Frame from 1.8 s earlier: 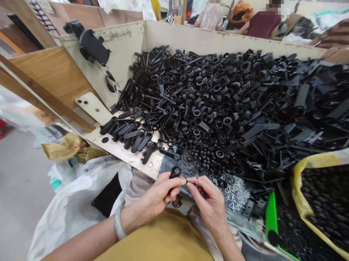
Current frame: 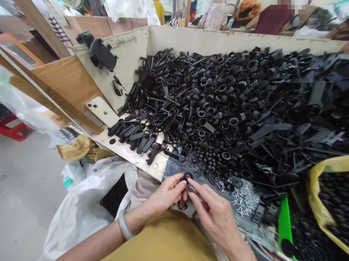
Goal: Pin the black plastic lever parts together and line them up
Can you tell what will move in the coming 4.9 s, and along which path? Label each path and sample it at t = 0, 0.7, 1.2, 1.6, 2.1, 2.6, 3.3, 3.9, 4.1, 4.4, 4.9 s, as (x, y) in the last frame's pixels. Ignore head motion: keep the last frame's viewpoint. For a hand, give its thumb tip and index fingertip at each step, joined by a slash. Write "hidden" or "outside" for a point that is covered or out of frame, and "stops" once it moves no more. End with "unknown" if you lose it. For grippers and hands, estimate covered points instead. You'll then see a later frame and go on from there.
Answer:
thin metal pick tool: (195, 193) (191, 186) (190, 187) (189, 185) (190, 184) (191, 182) (191, 186) stops
right hand: (196, 193)/(188, 181) (201, 193)/(188, 184) (201, 194)/(189, 183) (202, 199)/(188, 182) (198, 193)/(187, 183) (194, 185)/(185, 193) (217, 200)/(204, 191) (199, 194)/(188, 184) (199, 195)/(188, 186) (200, 194)/(189, 185) (202, 195)/(190, 186)

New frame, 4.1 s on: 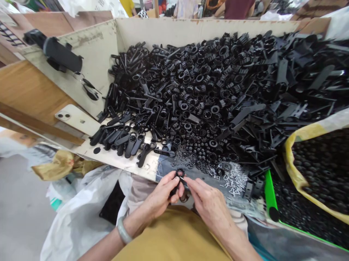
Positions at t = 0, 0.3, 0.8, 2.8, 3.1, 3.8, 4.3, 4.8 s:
black plastic lever with ring end: (177, 181) (177, 181) (178, 180) hidden hidden (177, 171) (172, 169) (168, 169)
thin metal pick tool: (184, 183) (184, 182) (184, 181) hidden hidden (197, 173) (188, 163) (199, 168)
right hand: (193, 187)/(182, 180) (194, 186)/(183, 180) (196, 187)/(184, 180) (190, 173)/(183, 171) (193, 177)/(185, 170) (198, 173)/(195, 174) (191, 165)/(189, 166) (188, 169)/(186, 170)

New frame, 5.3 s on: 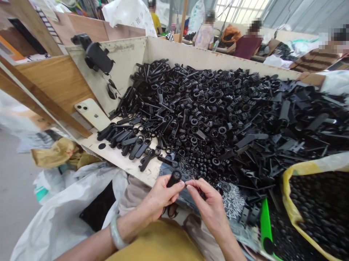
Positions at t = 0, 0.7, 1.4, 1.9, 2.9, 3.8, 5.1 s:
black plastic lever with ring end: (173, 181) (179, 184) (184, 191) (182, 190) (180, 185) stops
thin metal pick tool: (200, 191) (205, 199) (210, 201) (201, 198) (189, 192) (189, 191) (184, 193)
left hand: (188, 181)/(180, 187) (192, 185)/(180, 187) (194, 202)/(190, 194) (187, 202)/(186, 195) (186, 187)/(184, 190) (186, 187)/(185, 189) (184, 187)/(181, 193)
right hand: (189, 185)/(185, 186) (193, 190)/(189, 185) (198, 192)/(195, 188) (190, 190)/(186, 187) (190, 192)/(181, 184) (196, 196)/(187, 189) (198, 199)/(186, 189)

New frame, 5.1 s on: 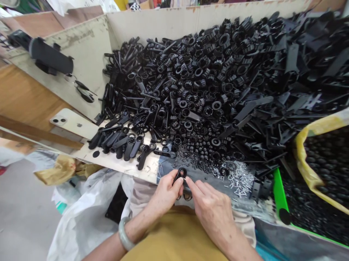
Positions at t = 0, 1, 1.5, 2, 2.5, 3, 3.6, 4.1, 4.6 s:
black plastic lever with ring end: (180, 176) (168, 168) (179, 175) (179, 174) (179, 176) (152, 175) (181, 174) (179, 171) (178, 171)
thin metal pick tool: (186, 183) (187, 180) (187, 179) (187, 179) (195, 171) (204, 163) (250, 119) (243, 120) (272, 104)
left hand: (185, 177)/(183, 183) (181, 172)/(179, 171) (187, 175)/(184, 178) (187, 175)/(184, 175) (187, 178)/(184, 179) (165, 175)/(159, 168) (191, 166)/(191, 164) (191, 165)/(188, 162) (189, 165)/(187, 162)
right hand: (200, 186)/(188, 179) (211, 195)/(199, 186) (197, 187)/(185, 179) (198, 184)/(184, 177) (199, 188)/(186, 178) (198, 164)/(194, 160) (240, 119)/(247, 113) (236, 122)/(234, 122) (266, 103)/(270, 101)

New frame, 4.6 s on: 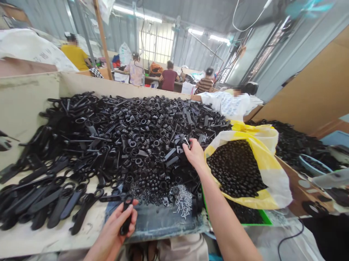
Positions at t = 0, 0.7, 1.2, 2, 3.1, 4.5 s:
black plastic lever with ring end: (127, 215) (126, 214) (125, 217) (130, 218) (132, 223) (135, 222)
thin metal pick tool: (188, 143) (184, 155) hidden hidden hidden hidden
flat black plastic plate: hidden (183, 157) (190, 157) (144, 214) (142, 221) hidden
left hand: (136, 203)/(138, 202) (135, 204)/(137, 203) (134, 205)/(136, 203) (138, 205)/(135, 212) (136, 211)/(140, 210) (131, 225)/(124, 247)
right hand: (185, 143)/(187, 141) (179, 157)/(178, 155) (190, 147)/(188, 150) (147, 228)/(139, 219) (137, 228)/(136, 216) (131, 217)/(136, 220)

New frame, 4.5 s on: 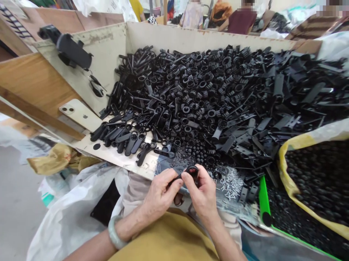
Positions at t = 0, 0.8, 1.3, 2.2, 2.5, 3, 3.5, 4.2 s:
black plastic lever with ring end: (183, 177) (142, 149) (148, 157) stops
black plastic lever with ring end: (164, 153) (159, 151) (159, 201) (151, 167) (164, 166) (160, 176) (167, 183) (173, 191)
thin metal pick tool: hidden hidden (164, 196) (174, 152) (189, 165) (195, 192) (191, 185) hidden
small round black plastic cap: hidden hidden hidden hidden (193, 167) (192, 185) (188, 183) (181, 181)
left hand: (182, 178)/(175, 191) (139, 149)/(137, 147) (165, 182)/(173, 194) (157, 161)/(160, 158) (171, 165)/(170, 158) (165, 165)/(171, 166) (173, 184)/(178, 173) (177, 192)/(184, 185)
right hand: (183, 172)/(185, 176) (164, 151)/(165, 153) (166, 187)/(164, 194) (178, 152)/(173, 148) (189, 166)/(186, 161) (199, 189)/(193, 181) (192, 187)/(189, 178) (185, 185)/(179, 174)

